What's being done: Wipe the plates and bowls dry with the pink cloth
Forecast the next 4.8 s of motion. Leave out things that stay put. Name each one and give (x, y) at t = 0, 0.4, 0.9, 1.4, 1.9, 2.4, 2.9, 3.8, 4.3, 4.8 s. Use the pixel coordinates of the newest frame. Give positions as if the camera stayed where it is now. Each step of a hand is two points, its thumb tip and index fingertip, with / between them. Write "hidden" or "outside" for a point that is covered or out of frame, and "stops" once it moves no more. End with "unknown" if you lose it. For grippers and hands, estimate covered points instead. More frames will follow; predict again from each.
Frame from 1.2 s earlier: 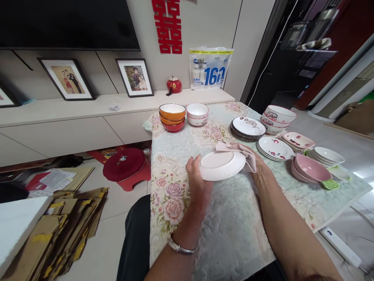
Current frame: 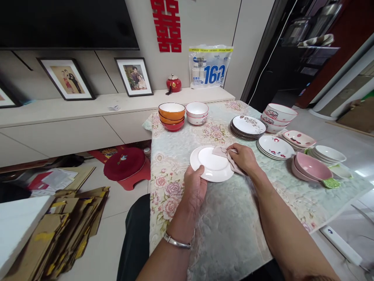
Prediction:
plain white plate: (212, 163) (224, 171) (226, 175) (225, 176) (226, 176) (227, 178) (215, 167) (221, 175) (218, 173) (221, 176)
pink cloth: (229, 157) (229, 150) (200, 164) (216, 156) (214, 155) (204, 163) (218, 156) stops
left hand: (206, 165)/(201, 156) (217, 170)/(213, 159) (223, 173)/(216, 163) (221, 175)/(215, 163) (220, 174)/(216, 162) (223, 173)/(220, 161) (214, 165)/(206, 153) (215, 170)/(209, 158) (215, 168)/(207, 156) (216, 172)/(209, 158)
right hand: (230, 151)/(227, 150) (229, 144)/(229, 142) (206, 160)/(206, 161) (221, 151)/(220, 152) (219, 151)/(219, 153) (210, 160)/(208, 160) (220, 152)/(220, 151) (221, 151)/(219, 152) (218, 152)/(216, 149) (220, 151)/(220, 152)

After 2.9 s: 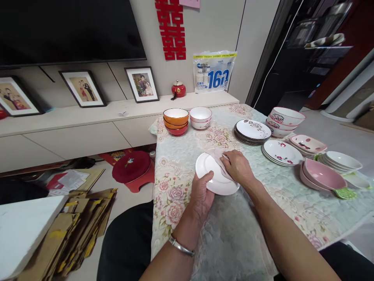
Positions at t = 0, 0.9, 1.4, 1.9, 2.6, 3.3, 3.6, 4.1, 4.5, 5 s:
plain white plate: (217, 173) (223, 181) (221, 179) (224, 182) (224, 183) (218, 178) (221, 182) (221, 186) (218, 179) (220, 180)
pink cloth: (221, 162) (220, 159) (219, 159) (222, 159) (217, 160) (217, 159) (214, 160) (205, 166) (215, 159) (224, 164)
left hand: (216, 171)/(209, 158) (218, 177)/(212, 163) (217, 174)/(210, 161) (218, 178)/(212, 164) (218, 179)/(210, 166) (216, 176)/(208, 159) (217, 181)/(210, 162) (216, 181)/(207, 160) stops
right hand: (223, 157)/(223, 156) (224, 156)/(222, 157) (221, 157)/(220, 154) (224, 156)/(223, 157) (219, 160)/(217, 158) (219, 160)/(217, 155) (218, 160)/(215, 157) (211, 167)/(206, 163) (218, 160)/(216, 156) (223, 157)/(221, 157)

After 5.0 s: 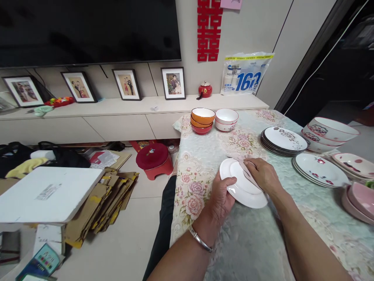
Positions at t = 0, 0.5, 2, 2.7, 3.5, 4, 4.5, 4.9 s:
plain white plate: (243, 183) (245, 189) (242, 180) (243, 182) (244, 189) stops
pink cloth: (247, 169) (234, 166) (240, 163) (243, 166) (229, 167) (229, 167) (235, 163) (230, 162)
left hand: (239, 181)/(232, 163) (243, 186)/(237, 166) (241, 180)/(233, 163) (241, 180)/(233, 164) (225, 168)/(234, 165) (222, 166)/(236, 163) (222, 165)/(240, 163) (226, 167)/(239, 162)
right hand: (247, 162)/(243, 162) (238, 166)/(232, 162) (243, 163)/(240, 158) (245, 162)/(243, 160) (232, 170)/(226, 163) (233, 169)/(228, 165) (238, 165)/(237, 161) (233, 166)/(231, 160)

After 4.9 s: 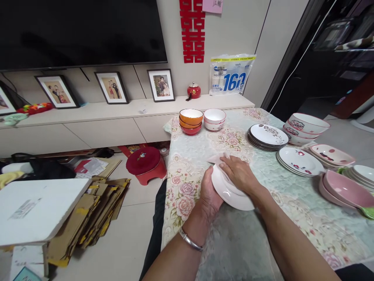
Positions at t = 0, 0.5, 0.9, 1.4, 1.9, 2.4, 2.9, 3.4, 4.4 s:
plain white plate: (234, 186) (224, 178) (223, 172) (236, 155) (229, 168) (230, 175) (229, 173) (225, 172) (221, 169)
pink cloth: (219, 161) (212, 166) (212, 167) (253, 146) (253, 161) (241, 148) (252, 161) (242, 150) (245, 162)
left hand: (214, 165)/(226, 160) (207, 163)/(207, 155) (203, 162)/(202, 156) (207, 162)/(209, 158) (218, 166)/(215, 159) (218, 170)/(213, 164) (219, 170)/(218, 164) (215, 168)/(213, 166) (214, 168)/(210, 164)
right hand: (222, 164)/(220, 159) (216, 181)/(213, 165) (224, 184)/(207, 168) (250, 156)/(252, 142) (239, 162)/(237, 152) (239, 160)/(239, 152) (239, 163)/(238, 157) (236, 159)/(238, 154) (231, 162)/(231, 155)

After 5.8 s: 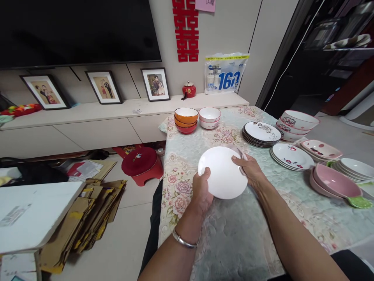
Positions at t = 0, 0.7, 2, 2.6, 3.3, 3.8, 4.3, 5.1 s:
pink cloth: (242, 155) (244, 158) (240, 148) (213, 155) (205, 160) (218, 156) (222, 148) (213, 157)
right hand: (230, 159)/(231, 155) (231, 161)/(230, 154) (238, 151)/(237, 153) (216, 169)/(214, 159) (215, 172)/(207, 164) (224, 163)/(218, 156) (232, 159)/(227, 151) (222, 167)/(217, 161)

